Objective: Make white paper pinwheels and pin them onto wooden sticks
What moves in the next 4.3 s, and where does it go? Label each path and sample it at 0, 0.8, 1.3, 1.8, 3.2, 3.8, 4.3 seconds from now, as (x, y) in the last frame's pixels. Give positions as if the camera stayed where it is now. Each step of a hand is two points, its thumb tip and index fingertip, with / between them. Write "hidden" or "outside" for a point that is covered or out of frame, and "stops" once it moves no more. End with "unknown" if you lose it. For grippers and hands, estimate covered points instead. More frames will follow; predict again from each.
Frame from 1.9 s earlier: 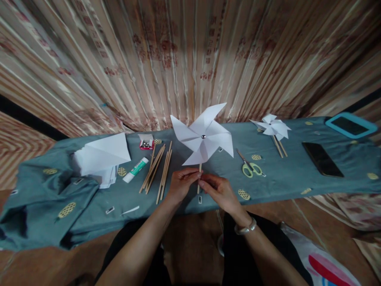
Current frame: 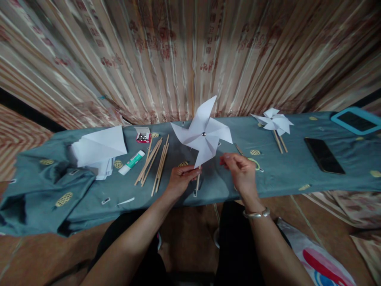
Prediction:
white paper pinwheel on a wooden stick: (204, 136) (209, 140) (206, 139) (206, 139) (218, 153) (207, 143) (208, 144)
left hand: (204, 170)/(202, 169) (203, 175)/(203, 173) (203, 173)/(203, 171) (204, 175)/(203, 171) (205, 189)/(204, 186) (203, 181)/(201, 177) (205, 181)/(202, 178)
right hand: (224, 154)/(220, 162) (231, 154)/(231, 155) (217, 162)/(217, 164) (205, 169)/(204, 176) (244, 154)/(245, 152) (219, 166)/(219, 160) (209, 168)/(210, 169)

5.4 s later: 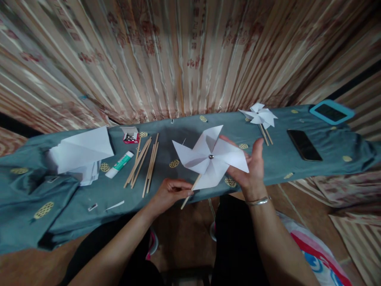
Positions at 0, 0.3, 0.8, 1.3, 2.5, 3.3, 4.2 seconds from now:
white paper pinwheel on a wooden stick: (211, 157) (213, 168) (209, 164) (207, 160) (199, 150) (195, 146) (194, 146)
left hand: (196, 194)/(195, 192) (192, 200)/(193, 199) (192, 199)/(191, 198) (193, 199)/(192, 196) (193, 189)/(193, 186) (188, 186)/(188, 181) (188, 184)/(188, 181)
right hand: (263, 136)/(217, 141) (270, 135)/(221, 141) (244, 149)/(220, 145) (226, 153)/(217, 146) (214, 156)/(208, 151) (222, 151)/(220, 150) (211, 160)/(211, 158)

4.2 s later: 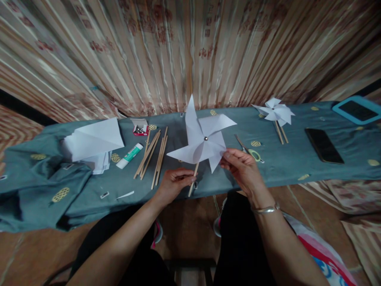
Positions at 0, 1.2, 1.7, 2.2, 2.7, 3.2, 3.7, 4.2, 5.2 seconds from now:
white paper pinwheel on a wooden stick: (206, 140) (205, 138) (203, 138) (212, 144) (208, 140) (208, 134) (206, 131) (205, 130) (209, 132)
left hand: (198, 179)/(198, 175) (199, 178)/(200, 173) (198, 177)/(197, 174) (202, 183)/(201, 180) (200, 176)/(200, 174) (201, 170)/(201, 168) (200, 168)/(202, 164) stops
right hand: (223, 155)/(223, 153) (205, 164)/(203, 167) (230, 154)/(228, 158) (235, 144)/(235, 142) (228, 147)/(228, 145) (221, 146)/(220, 146) (212, 146)/(213, 148) (238, 141)/(237, 142) (225, 141)/(223, 140)

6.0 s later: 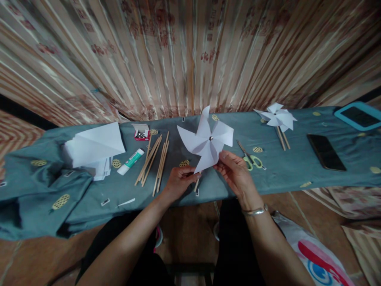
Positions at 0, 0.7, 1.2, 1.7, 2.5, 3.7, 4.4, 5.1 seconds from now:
white paper pinwheel on a wooden stick: (211, 140) (209, 139) (211, 139) (217, 144) (212, 140) (223, 154) (226, 152) (221, 147)
left hand: (204, 176)/(203, 174) (203, 176)/(203, 172) (202, 177)/(202, 174) (203, 182)/(204, 179) (202, 178)/(203, 174) (204, 190)/(204, 189) (207, 186)/(206, 186) (205, 179)/(205, 181)
right hand: (220, 155)/(219, 155) (214, 158)/(212, 158) (249, 142)/(249, 144) (241, 145)/(243, 146) (219, 160)/(216, 161) (272, 135)/(247, 137) (270, 123)/(239, 129) (233, 134)/(225, 127)

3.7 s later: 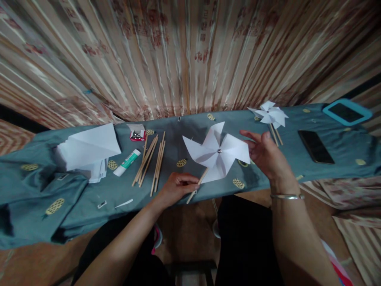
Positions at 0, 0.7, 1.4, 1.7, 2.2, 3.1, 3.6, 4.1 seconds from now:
white paper pinwheel on a wooden stick: (219, 152) (222, 149) (217, 144) (214, 141) (210, 137) (203, 132) (190, 123) (185, 122)
left hand: (201, 187)/(201, 187) (204, 183)/(203, 184) (202, 177)/(202, 178) (201, 173)/(200, 175) (201, 172)/(200, 171) (196, 168)/(198, 167) (195, 158)/(194, 159) (195, 158)/(194, 155)
right hand: (264, 131)/(241, 134) (262, 120)/(233, 127) (228, 131)/(220, 125) (224, 130)/(219, 123) (219, 131)/(216, 124) (208, 137)/(203, 134) (200, 161)/(195, 159) (192, 171)/(194, 173)

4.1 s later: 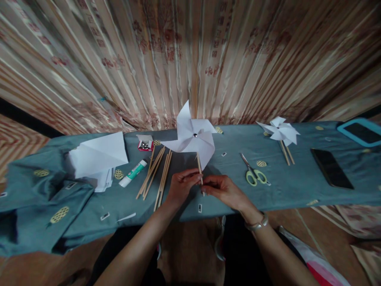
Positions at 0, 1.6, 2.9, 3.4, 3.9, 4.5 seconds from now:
white paper pinwheel on a wooden stick: (195, 137) (272, 132) (165, 160) hidden hidden hidden
creased white paper square: (102, 154) (102, 154) (102, 154) (104, 159) (106, 160) (108, 159)
left hand: (204, 176)/(202, 171) (207, 193)/(210, 189) unknown
right hand: (200, 189)/(201, 191) (274, 161)/(279, 162) (86, 195)/(96, 196) (114, 176)/(118, 177) (115, 173)/(123, 173) (117, 173)/(125, 171)

